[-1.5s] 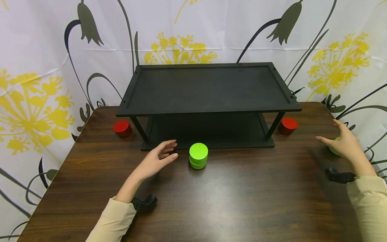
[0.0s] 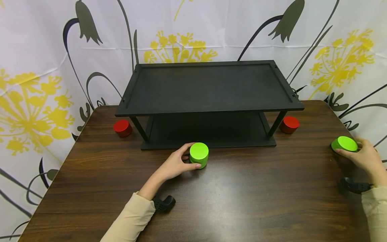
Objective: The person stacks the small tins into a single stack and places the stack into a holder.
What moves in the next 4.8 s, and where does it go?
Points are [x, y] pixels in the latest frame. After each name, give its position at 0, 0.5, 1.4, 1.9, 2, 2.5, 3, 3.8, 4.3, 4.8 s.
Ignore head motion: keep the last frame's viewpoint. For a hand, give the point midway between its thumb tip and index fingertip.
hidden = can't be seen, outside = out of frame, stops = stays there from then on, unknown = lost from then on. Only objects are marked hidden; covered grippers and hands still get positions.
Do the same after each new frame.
round green tin: [344, 145] [342, 145] [330, 126] [313, 123] [309, 123] [284, 132] [260, 139] [233, 138] [217, 143] [207, 144]
right hand: [331, 144] [331, 144] [319, 125] [305, 122] [302, 124] [276, 131] [253, 139] [226, 139] [211, 143] [201, 144]

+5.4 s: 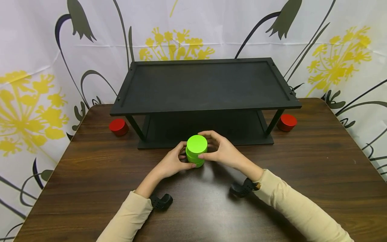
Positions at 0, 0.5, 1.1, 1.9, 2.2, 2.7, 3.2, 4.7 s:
right hand: [192, 145] [191, 144] [190, 144] [196, 143] [204, 137] [221, 130] [239, 130] [284, 121]

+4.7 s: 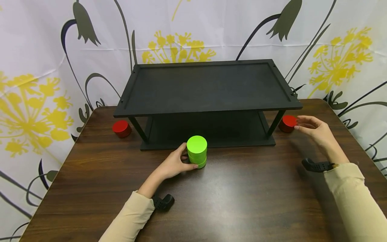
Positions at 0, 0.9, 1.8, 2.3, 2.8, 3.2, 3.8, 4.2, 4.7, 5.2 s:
round red tin: [288, 123] [288, 123] [288, 123] [288, 123] [293, 123] [299, 120] [311, 112] [315, 105] [317, 95] [319, 88]
right hand: [285, 122] [282, 121] [281, 121] [281, 121] [286, 120] [293, 118] [305, 111] [309, 103] [312, 94] [314, 87]

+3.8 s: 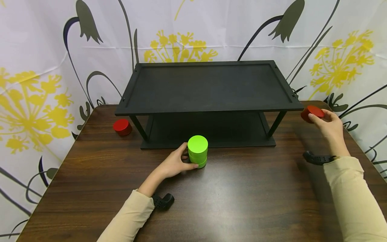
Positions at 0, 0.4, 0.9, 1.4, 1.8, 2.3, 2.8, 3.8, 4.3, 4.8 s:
round red tin: [312, 114] [317, 106] [320, 97] [322, 90] [314, 84] [284, 89] [251, 103] [208, 129] [202, 137] [199, 139]
right hand: [306, 112] [310, 104] [313, 95] [316, 89] [307, 84] [277, 88] [245, 102] [202, 128] [196, 135] [194, 137]

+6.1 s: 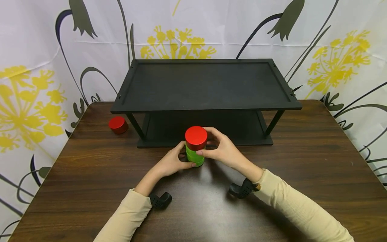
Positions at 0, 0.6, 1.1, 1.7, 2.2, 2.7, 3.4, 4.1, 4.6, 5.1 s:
round red tin: [119, 125] [119, 125] [119, 125] [119, 125] [119, 125] [119, 125] [118, 124] [117, 125] [108, 126] [99, 120]
left hand: [187, 153] [178, 150] [152, 141] [121, 129] [109, 126] [106, 126] [109, 124] [107, 124] [98, 125] [90, 119]

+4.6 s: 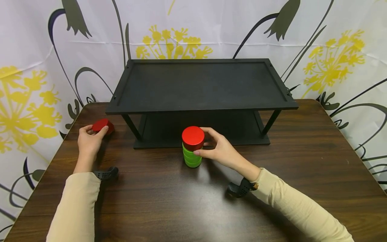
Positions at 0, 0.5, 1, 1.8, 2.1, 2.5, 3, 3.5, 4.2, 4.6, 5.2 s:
round red tin: [103, 127] [93, 121] [84, 109] [81, 90] [86, 87] [104, 87] [138, 97] [164, 112] [187, 127] [190, 128] [192, 128]
left hand: [93, 126] [85, 120] [77, 109] [72, 91] [77, 88] [94, 88] [128, 96] [154, 111] [178, 125] [181, 127] [182, 127]

